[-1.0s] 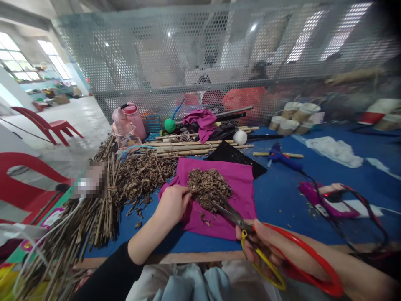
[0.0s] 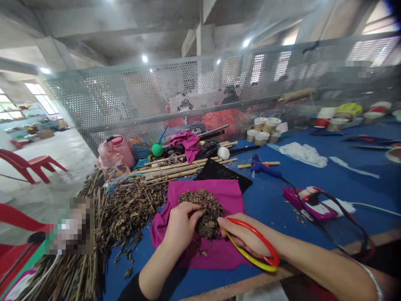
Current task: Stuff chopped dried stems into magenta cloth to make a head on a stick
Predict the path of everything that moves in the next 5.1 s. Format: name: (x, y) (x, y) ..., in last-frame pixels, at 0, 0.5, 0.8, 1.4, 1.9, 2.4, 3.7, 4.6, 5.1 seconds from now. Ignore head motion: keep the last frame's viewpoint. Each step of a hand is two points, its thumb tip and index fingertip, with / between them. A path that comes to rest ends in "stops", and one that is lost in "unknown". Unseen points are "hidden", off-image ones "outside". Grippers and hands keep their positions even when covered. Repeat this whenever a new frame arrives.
red and yellow handled scissors: (235, 232) (241, 237) (232, 232) (268, 242) (255, 245) (232, 226) (252, 227) (241, 224) (254, 237)
left hand: (198, 213)/(202, 210) (199, 214)/(193, 193) (198, 213)/(191, 193) (215, 229)/(202, 199) (199, 222)/(196, 199) (210, 231)/(205, 216) (198, 201)/(194, 194) (187, 218)/(194, 201) (198, 215)/(201, 204)
right hand: (217, 216)/(224, 238) (226, 218)/(231, 245) (219, 216)/(223, 239) (258, 224)/(255, 254) (236, 220)/(252, 266) (215, 209)/(223, 235) (234, 197)/(240, 238) (223, 201)/(229, 232) (236, 241)/(249, 244)

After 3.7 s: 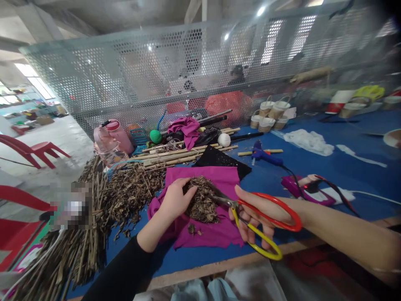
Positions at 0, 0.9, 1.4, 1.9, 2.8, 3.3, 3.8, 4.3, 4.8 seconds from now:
red and yellow handled scissors: (247, 211) (236, 208) (248, 220) (259, 228) (232, 214) (254, 220) (256, 228) (250, 225) (238, 220)
left hand: (195, 186)/(191, 179) (183, 201)/(190, 186) (194, 199)/(198, 189) (198, 202)/(196, 183) (197, 198)/(199, 195) (209, 200)/(197, 201) (200, 199)/(196, 203) (203, 200)/(204, 204) (201, 198)/(202, 204)
right hand: (231, 182)/(233, 221) (219, 186)/(224, 215) (229, 224)/(242, 226) (243, 217)/(257, 241) (215, 201)/(229, 222) (238, 199)/(243, 227) (240, 208)/(245, 233) (233, 213)/(244, 237) (225, 207)/(234, 228)

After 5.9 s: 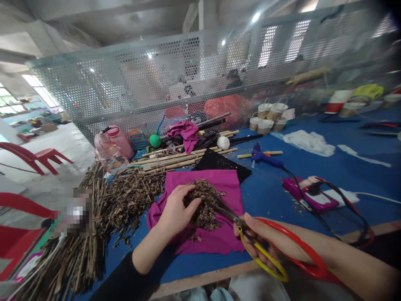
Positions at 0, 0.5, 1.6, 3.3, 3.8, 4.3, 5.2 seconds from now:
red and yellow handled scissors: (256, 232) (227, 216) (245, 219) (277, 223) (244, 221) (225, 210) (235, 249)
left hand: (196, 199)/(196, 188) (200, 210)/(203, 206) (190, 192)/(196, 186) (208, 192)/(209, 189) (199, 197)/(204, 187) (202, 208)/(200, 196) (175, 214)/(181, 198)
right hand: (242, 213)/(252, 251) (211, 201)/(223, 226) (228, 195)/(230, 228) (269, 196)/(254, 228) (229, 195)/(233, 231) (209, 197)/(222, 218) (223, 224)/(225, 262)

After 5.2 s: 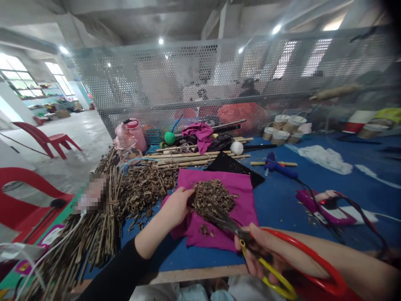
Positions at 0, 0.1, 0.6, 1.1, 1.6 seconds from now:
red and yellow handled scissors: (258, 244) (255, 240) (268, 234) (281, 239) (235, 213)
left hand: (190, 208)/(196, 195) (191, 208)/(199, 198) (200, 199)/(201, 192) (215, 216)/(204, 187) (210, 209)/(213, 205)
right hand: (247, 220)/(245, 256) (243, 220)/(241, 255) (258, 214)/(249, 243) (269, 220)/(278, 267) (221, 194)/(228, 219)

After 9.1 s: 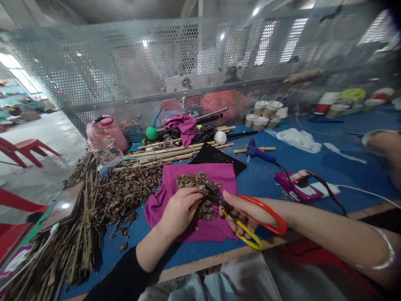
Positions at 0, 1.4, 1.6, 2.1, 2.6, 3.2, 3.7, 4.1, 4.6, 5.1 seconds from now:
red and yellow handled scissors: (238, 212) (229, 207) (232, 210) (239, 215) (229, 211) (225, 210) (238, 213) (230, 214) (229, 214) (235, 211)
left hand: (199, 201)/(204, 197) (197, 199)/(202, 198) (195, 198)/(197, 194) (196, 197)/(198, 195) (194, 196)/(197, 195) (194, 199)/(199, 200) (195, 201)/(196, 192) (192, 198)/(196, 196) (198, 200)/(196, 195) (199, 189)/(188, 179)
right hand: (221, 188)/(223, 218) (211, 192)/(226, 215) (213, 195)/(226, 216) (220, 193)/(227, 224) (211, 194)/(220, 218) (209, 193)/(230, 222) (220, 193)/(229, 224) (211, 198)/(233, 229) (211, 204)/(230, 216) (215, 206)/(229, 221)

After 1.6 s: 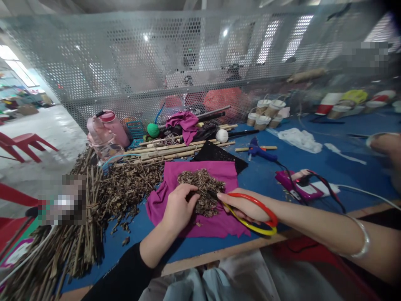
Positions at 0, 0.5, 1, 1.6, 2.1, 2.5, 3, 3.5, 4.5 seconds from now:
red and yellow handled scissors: (235, 207) (243, 212) (232, 208) (228, 207) (241, 210) (234, 211) (232, 210) (239, 208) (219, 211)
left hand: (197, 195)/(199, 191) (199, 194)/(200, 192) (197, 193)/(199, 191) (196, 196)/(202, 197) (198, 197)/(199, 189) (194, 195)/(199, 193) (201, 197)/(199, 191) (202, 186)/(191, 176) (202, 187)/(200, 187)
right hand: (217, 192)/(229, 213) (224, 189)/(230, 221) (215, 191)/(223, 215) (213, 190)/(232, 219) (224, 190)/(231, 221) (215, 195)/(236, 226) (215, 200)/(233, 213) (219, 203)/(232, 218) (207, 221)/(213, 202)

